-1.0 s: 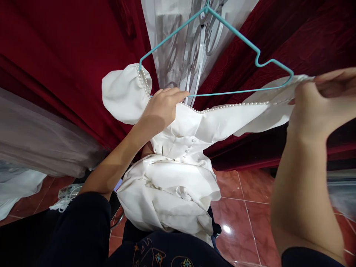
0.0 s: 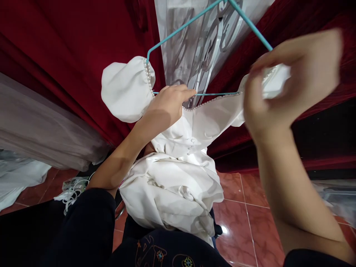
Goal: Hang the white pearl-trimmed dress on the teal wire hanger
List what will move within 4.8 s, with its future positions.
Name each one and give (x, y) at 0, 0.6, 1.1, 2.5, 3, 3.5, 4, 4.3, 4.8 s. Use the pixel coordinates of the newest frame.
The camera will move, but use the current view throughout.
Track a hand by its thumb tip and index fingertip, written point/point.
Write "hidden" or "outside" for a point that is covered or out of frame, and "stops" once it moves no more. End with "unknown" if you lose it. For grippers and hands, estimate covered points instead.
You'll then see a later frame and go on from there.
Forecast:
teal wire hanger: (220, 49) (220, 49) (219, 49) (213, 46) (219, 45) (221, 45) (223, 47) (224, 47) (218, 47)
left hand: (171, 103)/(194, 98) (149, 76)/(148, 56) (119, 67)/(119, 72) (155, 94)/(167, 92) (159, 96)/(171, 94) (158, 117)/(164, 112) (125, 40)/(130, 34) (125, 6)/outside (181, 95)/(203, 92)
right hand: (254, 65)/(245, 73) (204, 105)/(196, 96) (209, 98)/(201, 101) (303, 77)/(306, 70) (245, 97)/(239, 90) (238, 94)/(232, 90) (240, 98)/(232, 96) (243, 98)/(235, 95) (266, 104)/(274, 92)

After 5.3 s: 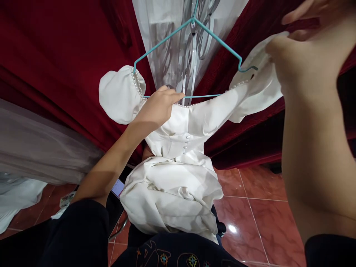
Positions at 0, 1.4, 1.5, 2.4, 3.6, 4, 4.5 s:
left hand: (167, 103)/(186, 99) (176, 105)/(184, 103) (177, 105)/(184, 103) (180, 105)/(186, 103) (179, 106)/(186, 103) (176, 101)/(186, 95) (93, 76)/(109, 71)

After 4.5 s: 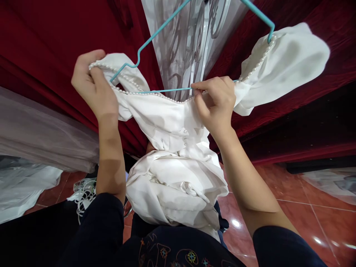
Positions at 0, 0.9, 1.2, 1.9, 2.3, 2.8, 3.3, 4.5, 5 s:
teal wire hanger: (203, 40) (205, 36) (207, 35) (206, 36) (209, 34) (218, 37) (221, 35) (208, 36) (208, 36)
left hand: (88, 63)/(106, 57) (158, 93)/(166, 93) (155, 93)/(161, 95) (155, 94)/(161, 95) (158, 94)/(167, 94) (137, 108)/(138, 106) (144, 50)/(150, 39) (169, 94)/(190, 92) unknown
right hand: (196, 93)/(190, 92) (232, 69)/(240, 50) unknown

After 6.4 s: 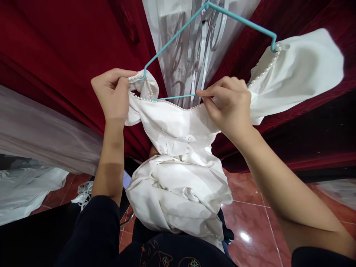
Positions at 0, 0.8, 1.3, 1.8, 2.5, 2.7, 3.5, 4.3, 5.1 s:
teal wire hanger: (207, 52) (208, 52) (207, 51) (204, 48) (200, 48) (203, 49) (215, 49) (217, 50) (206, 52)
left hand: (126, 82)/(136, 77) (127, 93)/(128, 91) (148, 103)/(155, 102) (158, 96)/(166, 97) (156, 96)/(162, 96) (157, 97)/(164, 96) (158, 120)/(164, 114) (139, 30)/(146, 38) (175, 99)/(190, 100)
right hand: (204, 96)/(196, 96) (209, 94)/(199, 96) (203, 94)/(196, 96) (242, 74)/(259, 51) (270, 100)/(267, 94) (266, 106)/(266, 100) (243, 92)/(234, 85) (245, 95)/(233, 92) (309, 82)/outside

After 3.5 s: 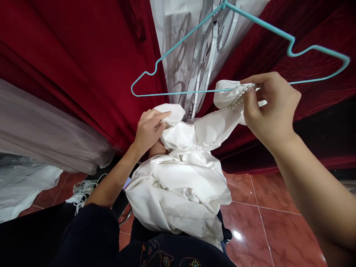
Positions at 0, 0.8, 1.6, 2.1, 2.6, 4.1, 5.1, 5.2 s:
teal wire hanger: (225, 49) (227, 50) (217, 51) (212, 51) (214, 51) (213, 51) (211, 48) (207, 48)
left hand: (162, 119)/(169, 113) (150, 24)/(155, 33) (181, 98)/(197, 99) (177, 98)/(192, 100) (177, 100)/(193, 101) (141, 112)/(148, 112) (161, 94)/(167, 93) (160, 94)/(166, 93)
right hand: (250, 94)/(241, 86) (253, 96)/(240, 93) (314, 86)/outside (324, 56)/(331, 30) (297, 37)/(316, 12) (214, 95)/(207, 97) (315, 57)/(301, 41) (306, 70)/(300, 57)

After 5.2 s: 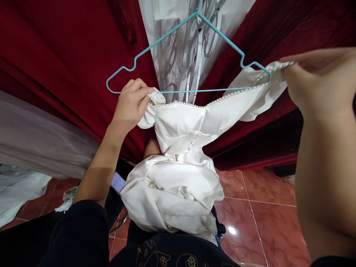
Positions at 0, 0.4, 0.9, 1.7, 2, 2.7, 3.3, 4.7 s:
teal wire hanger: (195, 53) (205, 53) (213, 55) (212, 55) (212, 54) (201, 56) (205, 56) (202, 56)
left hand: (152, 95)/(158, 95) (157, 99)/(166, 96) (160, 115)/(172, 111) (155, 56)/(140, 38) (178, 99)/(190, 97) (171, 99)/(186, 101) (162, 98)/(181, 94) (129, 110)/(129, 110)
right hand: (280, 75)/(275, 64) (245, 100)/(243, 85) (229, 93)/(227, 97) (230, 95)/(225, 99) (229, 94)/(223, 96) (285, 52)/(295, 29) (199, 105)/(191, 96) (202, 105)/(191, 97)

